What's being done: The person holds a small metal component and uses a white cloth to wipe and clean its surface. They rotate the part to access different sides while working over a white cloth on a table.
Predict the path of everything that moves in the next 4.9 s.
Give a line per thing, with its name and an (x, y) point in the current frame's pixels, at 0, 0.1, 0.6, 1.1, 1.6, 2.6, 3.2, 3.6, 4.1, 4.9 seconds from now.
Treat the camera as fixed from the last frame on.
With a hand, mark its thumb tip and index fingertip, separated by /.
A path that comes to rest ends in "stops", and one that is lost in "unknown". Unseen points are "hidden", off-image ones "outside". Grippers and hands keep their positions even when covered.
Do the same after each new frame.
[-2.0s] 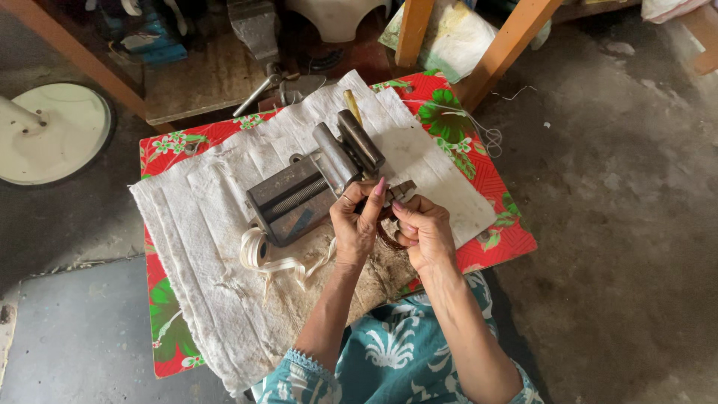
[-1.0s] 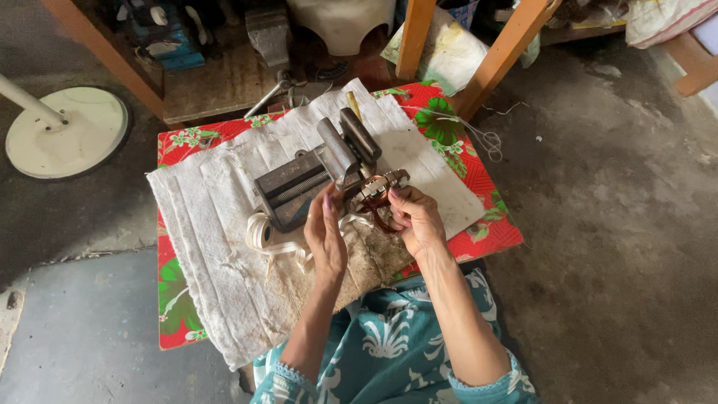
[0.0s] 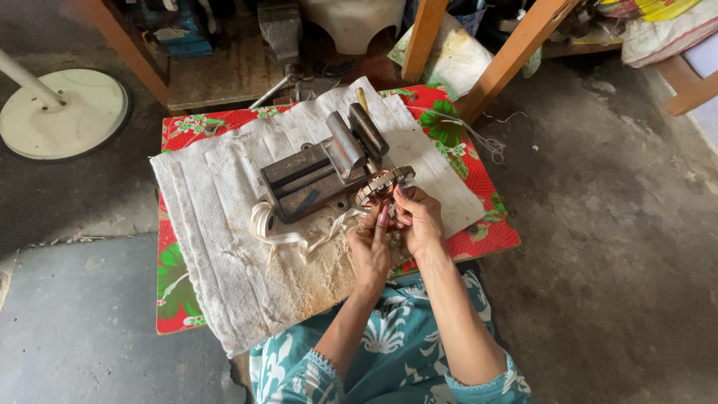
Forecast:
copper wire coil loop: (389, 218) (390, 219) (389, 218) (386, 205) (384, 198) (399, 195) (398, 199) (399, 200) (395, 199) (394, 196)
left hand: (387, 214)/(392, 205) (387, 218)/(388, 201) (383, 215)/(385, 205) (392, 224)/(393, 225) (376, 238)/(369, 213) (384, 200)/(375, 171) (380, 197)/(374, 172) (381, 197)/(375, 175) (381, 210)/(357, 167) (384, 246)/(360, 248)
right hand: (400, 189)/(399, 199) (399, 188)/(399, 199) (397, 190)/(398, 197) (374, 205)/(387, 206) (375, 201)/(378, 203) (395, 214)/(384, 207) (390, 230)/(386, 222) (391, 234)/(385, 222) (399, 220)/(406, 206) (426, 200)/(433, 207)

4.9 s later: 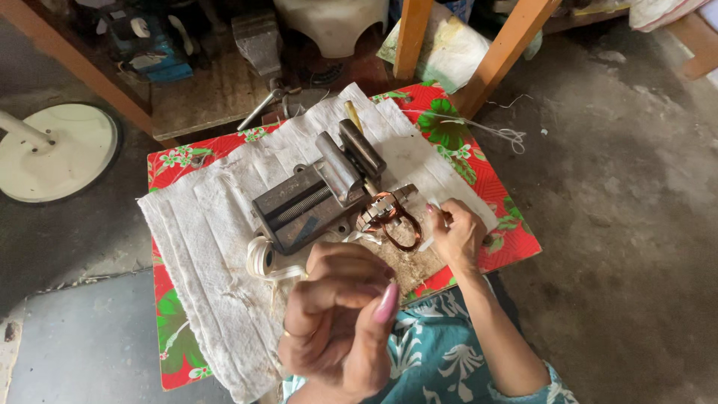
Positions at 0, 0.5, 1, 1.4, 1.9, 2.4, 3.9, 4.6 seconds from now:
slotted metal stator with copper windings: (384, 209) (384, 209) (384, 209) (384, 209) (379, 193) stops
white insulation paper strip: (433, 206) (432, 201) (430, 196) (473, 196) (388, 190) (368, 204) (371, 203) (384, 200)
right hand: (432, 207)/(440, 214) (427, 202)/(437, 209) (425, 199)/(435, 207) (466, 192)/(461, 191) (391, 196)/(392, 186) (370, 212)/(368, 211) (376, 213)/(374, 210) (396, 206)/(389, 195)

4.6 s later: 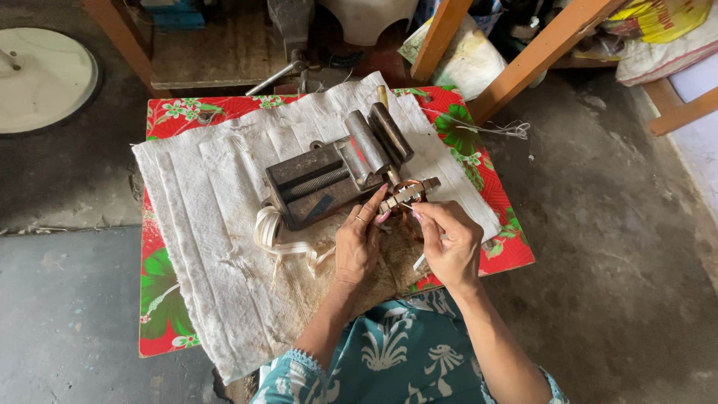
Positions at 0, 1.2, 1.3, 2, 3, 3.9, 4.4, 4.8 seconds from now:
white insulation paper strip: (408, 206) (409, 205) (408, 205) (404, 205) (449, 211) hidden hidden hidden
right hand: (424, 215)/(419, 202) (424, 214)/(419, 201) (423, 215)/(420, 200) (425, 216)/(414, 203) (453, 214)/(457, 205) (398, 216)/(408, 186) (401, 216)/(407, 179) (402, 218)/(409, 176)

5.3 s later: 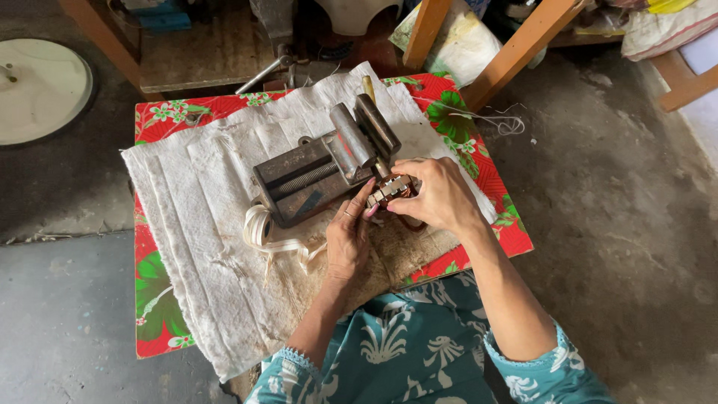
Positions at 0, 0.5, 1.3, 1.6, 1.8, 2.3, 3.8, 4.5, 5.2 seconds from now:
left hand: (369, 209)/(369, 180) (366, 204)/(364, 178) (391, 205)/(371, 171) (382, 211)/(372, 172) (382, 209)/(369, 172) (386, 208)/(372, 174) (391, 210)/(378, 175) (384, 192)/(383, 173) (387, 191)/(386, 175)
right hand: (392, 207)/(394, 170) (394, 207)/(394, 168) (387, 200)/(380, 176) (387, 206)/(382, 180) (389, 203)/(382, 179) (388, 206)/(386, 182) (394, 205)/(386, 166) (394, 180)/(385, 174) (397, 183)/(392, 177)

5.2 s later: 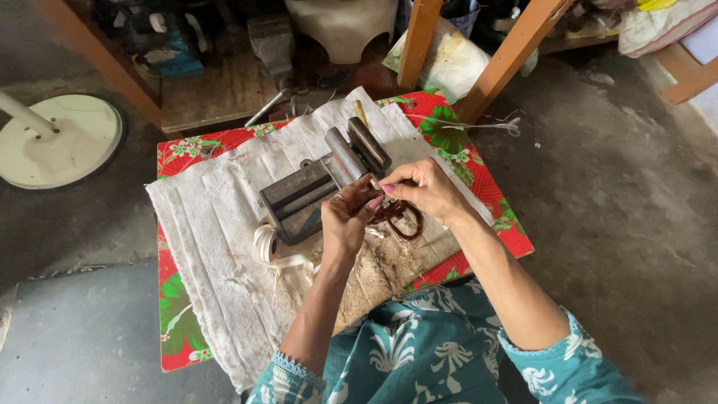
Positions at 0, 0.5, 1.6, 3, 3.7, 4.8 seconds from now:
left hand: (378, 201)/(376, 186) (378, 202)/(374, 188) (378, 201)/(380, 197) (383, 191)/(384, 183) (398, 221)/(389, 179) (406, 207)/(394, 190)
right hand: (387, 193)/(382, 188) (383, 192)/(382, 190) (382, 192)/(383, 189) (400, 200)/(393, 187) (416, 209)/(420, 192) (415, 198)/(414, 205)

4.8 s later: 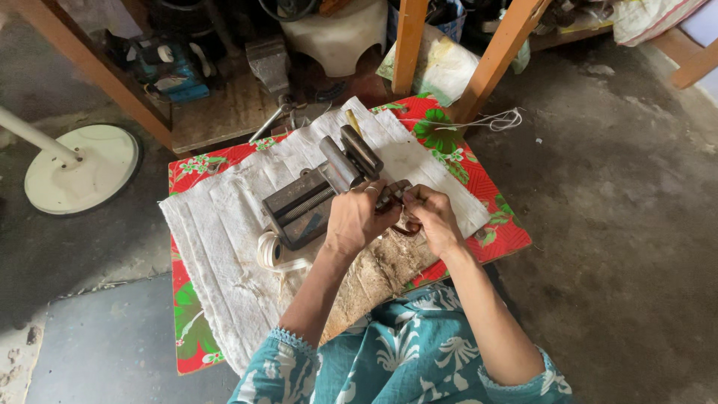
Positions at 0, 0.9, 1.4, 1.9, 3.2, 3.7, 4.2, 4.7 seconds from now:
copper wire coil loop: (405, 222) (396, 224) (396, 226) (405, 222) (410, 229) (415, 230) (397, 209) (398, 213)
left hand: (396, 206)/(384, 190) (392, 206)/(383, 184) (391, 206)/(383, 189) (390, 241)/(398, 206) (403, 230)/(417, 212) (416, 231)/(424, 215) (419, 238)/(422, 222) (405, 233)/(411, 223)
right hand: (406, 196)/(406, 204) (402, 199)/(406, 214) (403, 204)/(407, 216) (423, 209)/(415, 207) (423, 253)/(429, 209) (394, 258)/(405, 225) (395, 241)/(402, 228) (388, 240)/(389, 229)

